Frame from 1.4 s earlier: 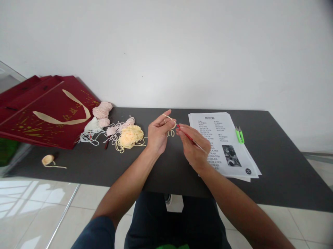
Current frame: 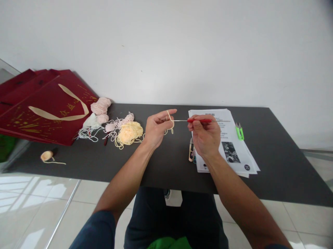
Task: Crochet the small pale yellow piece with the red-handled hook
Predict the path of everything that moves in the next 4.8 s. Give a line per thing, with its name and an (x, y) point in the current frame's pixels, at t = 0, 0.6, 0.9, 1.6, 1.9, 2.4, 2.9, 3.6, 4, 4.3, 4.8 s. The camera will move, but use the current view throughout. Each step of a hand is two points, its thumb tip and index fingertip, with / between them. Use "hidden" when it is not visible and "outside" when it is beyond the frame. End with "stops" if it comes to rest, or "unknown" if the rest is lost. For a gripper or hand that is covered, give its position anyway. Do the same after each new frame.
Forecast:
red-handled crochet hook: (201, 120) (200, 123) (196, 122) (191, 121) (190, 122) (193, 122) (198, 122) (201, 124) (201, 124) (195, 120) (199, 123)
left hand: (175, 124)/(176, 111) (169, 128)/(176, 122) (169, 128)/(173, 124) (177, 123)/(178, 115) (179, 123)/(177, 108) (177, 123)/(176, 112) (176, 121)/(173, 111) stops
right hand: (194, 120)/(197, 120) (192, 122)/(196, 123) (192, 121)/(195, 122) (189, 119)/(189, 119) (187, 120)/(188, 120) (188, 120)/(190, 120) (191, 120)/(195, 121) (193, 121)/(197, 122) (193, 121)/(196, 121) (192, 117)/(192, 118) (192, 120)/(196, 120)

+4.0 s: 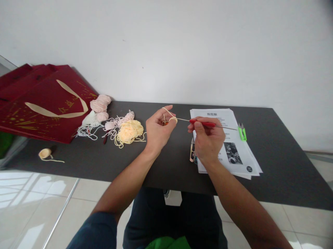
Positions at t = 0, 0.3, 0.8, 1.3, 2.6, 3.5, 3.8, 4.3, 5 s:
red-handled crochet hook: (204, 124) (197, 119) (203, 123) (201, 125) (198, 128) (202, 119) (198, 119) (196, 121) (191, 133)
left hand: (176, 119)/(172, 107) (179, 120)/(174, 108) (178, 120)/(173, 108) (175, 118)/(171, 109) (179, 123)/(176, 111) (181, 123)/(180, 116) (179, 120)/(179, 116) (182, 121)/(178, 106) (178, 116)/(170, 102)
right hand: (196, 120)/(199, 121) (194, 116)/(195, 117) (195, 120)/(199, 120) (192, 123)/(195, 121) (191, 126)/(190, 127) (198, 117)/(199, 117) (194, 116)/(195, 117) (192, 117)/(192, 118) (183, 131)/(184, 124)

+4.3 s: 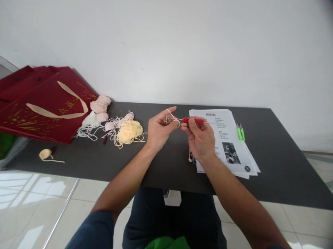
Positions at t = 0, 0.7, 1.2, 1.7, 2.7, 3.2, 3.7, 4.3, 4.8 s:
red-handled crochet hook: (194, 121) (189, 133) (197, 121) (202, 123) (196, 120) (191, 122) (197, 123) (202, 124) (195, 128)
left hand: (181, 122)/(176, 107) (176, 117)/(169, 103) (178, 120)/(173, 105) (174, 122)/(172, 104) (178, 122)/(177, 113) (180, 122)/(176, 107) (178, 122)/(176, 110) (176, 120)/(173, 109) (173, 118)/(169, 111)
right hand: (190, 118)/(190, 118) (181, 131)/(182, 124) (192, 120)/(195, 118) (194, 123)/(199, 122) (193, 119)/(194, 119) (188, 120)/(189, 120) (191, 121)/(194, 121) (193, 123)/(198, 122) (189, 127)/(191, 125)

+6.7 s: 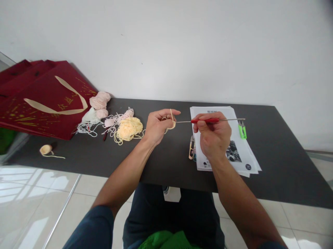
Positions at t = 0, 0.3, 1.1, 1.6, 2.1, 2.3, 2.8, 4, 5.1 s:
red-handled crochet hook: (206, 120) (200, 117) (195, 118) (186, 131) (200, 118) (203, 117) (203, 120) (191, 119) (204, 120)
small pale yellow crochet piece: (172, 124) (175, 122) (175, 119) (174, 118) (174, 119) (173, 120) (168, 122) (176, 120) (174, 119)
left hand: (176, 123)/(179, 113) (180, 121)/(179, 115) (181, 118)/(175, 101) (176, 112)/(170, 102) (180, 118)/(175, 103) (178, 118)/(175, 103) (171, 122)/(177, 108) (181, 120)/(178, 105) (177, 117)/(173, 104)
right hand: (197, 119)/(202, 119) (195, 114)/(197, 116) (191, 115)/(192, 115) (179, 131)/(180, 124) (194, 118)/(197, 116) (196, 117)/(200, 116) (195, 120)/(199, 119) (189, 117)/(189, 117) (196, 118)/(200, 119)

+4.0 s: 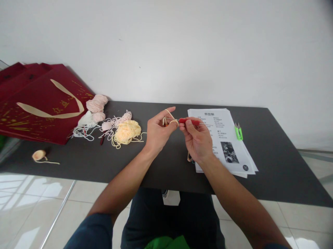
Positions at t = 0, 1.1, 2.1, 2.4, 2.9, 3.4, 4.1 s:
red-handled crochet hook: (189, 122) (202, 123) (189, 132) (187, 134) (184, 130) (192, 124) (201, 124)
small pale yellow crochet piece: (175, 123) (172, 122) (167, 119) (167, 119) (168, 117) (172, 119) (171, 123)
left hand: (179, 123)/(176, 108) (175, 120)/(171, 108) (169, 116)/(163, 107) (169, 115)/(164, 108) (170, 115)/(164, 108) (174, 118)/(171, 106) (173, 122)/(175, 111)
right hand: (187, 120)/(187, 120) (194, 121)/(198, 121) (182, 132)/(182, 129) (181, 134)/(179, 131) (179, 129)/(179, 123) (185, 124)/(186, 120) (192, 123)/(195, 122)

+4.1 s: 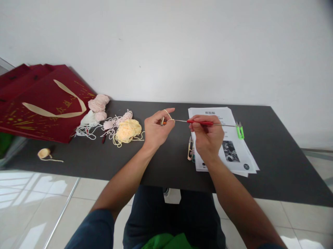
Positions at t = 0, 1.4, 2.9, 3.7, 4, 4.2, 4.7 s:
red-handled crochet hook: (201, 122) (195, 120) (195, 119) (200, 122) (200, 122) (199, 122) (191, 120)
left hand: (173, 121)/(174, 110) (177, 118)/(172, 105) (178, 121)/(175, 106) (172, 122)/(174, 109) (169, 125)/(176, 115) (168, 127)/(176, 119) (180, 123)/(180, 118)

